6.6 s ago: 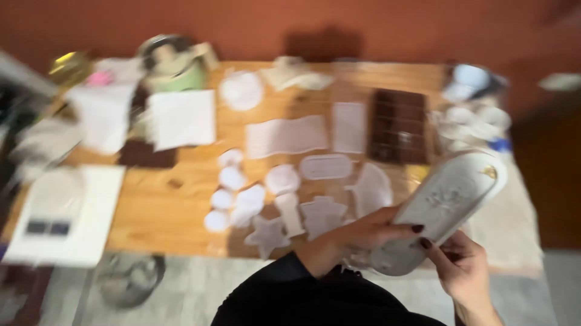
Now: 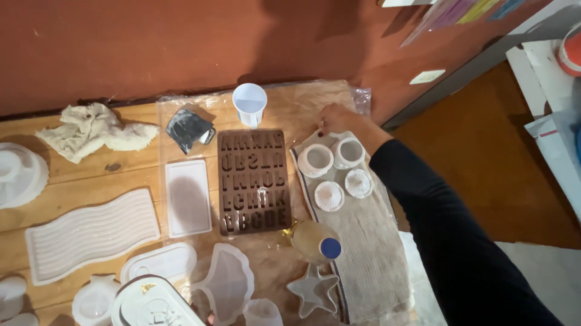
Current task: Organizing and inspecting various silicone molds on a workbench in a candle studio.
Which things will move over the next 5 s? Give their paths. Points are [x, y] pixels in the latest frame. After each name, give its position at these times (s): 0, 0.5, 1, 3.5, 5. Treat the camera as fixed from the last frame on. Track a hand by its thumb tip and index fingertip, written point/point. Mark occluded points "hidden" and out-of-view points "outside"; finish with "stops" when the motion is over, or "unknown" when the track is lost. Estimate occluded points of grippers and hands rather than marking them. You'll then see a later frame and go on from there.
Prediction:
white oval plaster tray: hidden hidden [187, 309] [216, 203] [328, 99]
small white plaster jar: [315, 160] [315, 160] [315, 160] [315, 160] [310, 141]
right hand: [322, 137]/[322, 128] [348, 130]/[355, 117] [374, 252]/[390, 246] [366, 116]/[371, 99] [348, 140]/[345, 109]

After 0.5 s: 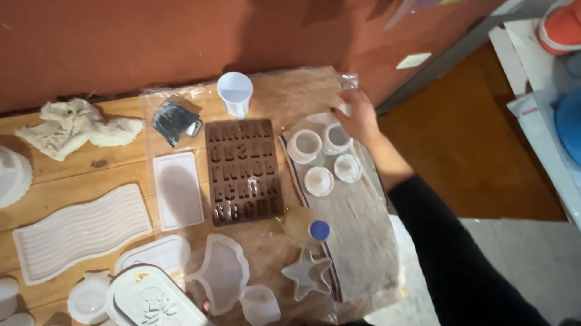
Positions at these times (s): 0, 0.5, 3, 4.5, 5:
white oval plaster tray: hidden [182, 300] [203, 194] [314, 83] [314, 83]
beige striped towel: [354, 222] [340, 217] [354, 220] stops
small white plaster jar: [305, 146] [305, 146] [305, 146] [298, 127] [294, 106]
small white plaster jar: [337, 138] [337, 138] [337, 138] [337, 138] [348, 143]
right hand: [336, 114]/[342, 100] [366, 233]/[382, 227] [353, 98]/[357, 81] [335, 123]/[331, 92] [350, 163]/[342, 132]

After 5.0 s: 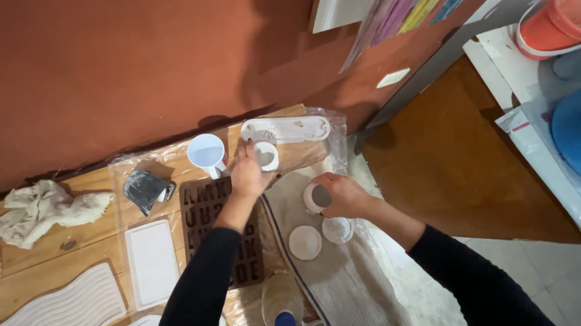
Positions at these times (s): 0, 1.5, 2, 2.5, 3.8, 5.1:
beige striped towel: [340, 272] [337, 268] [339, 266] [341, 267] [347, 298] [345, 276]
small white plaster jar: [318, 197] [298, 160] [298, 160] [298, 160] [298, 160] [296, 176]
round white ribbed lid: [338, 228] [335, 228] [279, 123] [275, 134] [279, 137] [279, 137]
round white ribbed lid: [305, 243] [305, 243] [305, 243] [305, 243] [310, 253] [308, 154]
left hand: [275, 170]/[250, 139] [286, 198]/[282, 181] [284, 214]/[298, 206] [286, 215]/[298, 209] [289, 226]/[297, 224] [288, 186]/[299, 157]
right hand: [326, 213]/[314, 181] [334, 247]/[335, 213] [282, 139]/[279, 105] [279, 149]/[271, 116] [313, 270]/[309, 231] [310, 170]/[307, 137]

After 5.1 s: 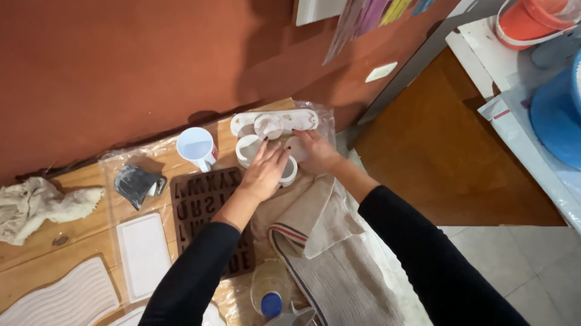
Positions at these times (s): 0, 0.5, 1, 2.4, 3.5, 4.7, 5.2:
beige striped towel: [336, 267] [339, 273] outside outside [544, 248] stops
oil bottle with blue cap: [271, 289] [271, 289] [271, 289] [271, 289] [271, 289] [257, 269] [274, 230]
left hand: [278, 180]/[287, 151] [196, 259]/[186, 239] outside outside outside outside outside
right hand: [300, 164]/[295, 132] [310, 260]/[297, 218] [428, 286]/[420, 284] outside [348, 317]/[347, 284] [247, 276]/[260, 236] [271, 241]/[283, 205]

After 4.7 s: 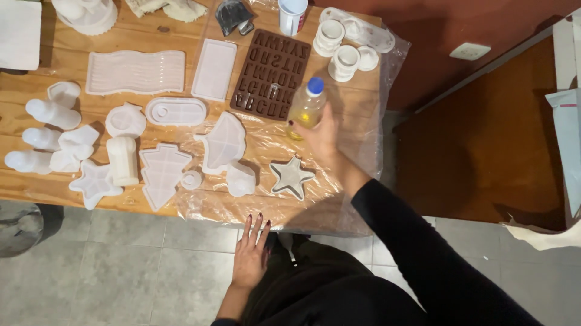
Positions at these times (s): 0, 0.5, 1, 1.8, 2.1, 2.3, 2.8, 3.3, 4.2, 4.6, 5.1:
oil bottle with blue cap: [307, 109] [332, 89] stops
star-shaped plaster dish: [291, 177] [291, 177] [289, 177] [314, 192] [311, 192] [315, 188] [320, 185] [325, 177] [316, 197] stops
left hand: [266, 251]/[268, 222] [262, 249]/[268, 221] [264, 250]/[269, 223] [305, 175]/[300, 181] [299, 175]/[300, 182] [299, 170]/[304, 180] [299, 165]/[295, 167] [297, 158]/[298, 154] [295, 165]/[297, 162] [285, 173]/[286, 166] [285, 162]/[282, 156]
right hand: [291, 122]/[315, 99] [319, 111]/[343, 87] [309, 175]/[310, 174] [321, 174]/[324, 168] [323, 172]/[325, 169] [328, 169]/[331, 166] [327, 167]/[332, 166] [326, 168]/[331, 164] [305, 163]/[301, 160] [307, 179]/[307, 175] [309, 172]/[306, 172]

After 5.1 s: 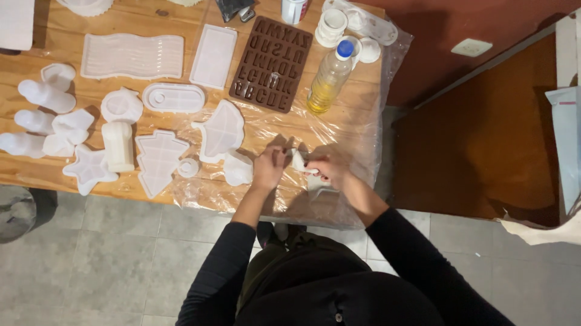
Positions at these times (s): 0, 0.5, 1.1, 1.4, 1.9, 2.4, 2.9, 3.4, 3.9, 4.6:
white plaster fragment: [300, 164] [301, 167] [300, 170] [301, 170] [303, 167] [302, 176] [293, 169] [293, 173] [294, 171] [299, 168]
left hand: [284, 156]/[282, 149] [295, 168]/[296, 160] [293, 168]/[295, 165] [289, 167]/[288, 162] [302, 177]/[302, 159] [298, 182]/[299, 173] [290, 177]/[292, 166] [295, 179]/[290, 177] [295, 174]/[295, 167] [293, 167]/[289, 159]
right hand: [308, 167]/[306, 167] [308, 168]/[311, 161] [304, 166]/[301, 167] [309, 165]/[305, 166] [306, 171]/[305, 165] [308, 177]/[303, 177] [306, 166]/[294, 154] [301, 174]/[301, 173] [301, 175]/[296, 170] [305, 171]/[301, 160]

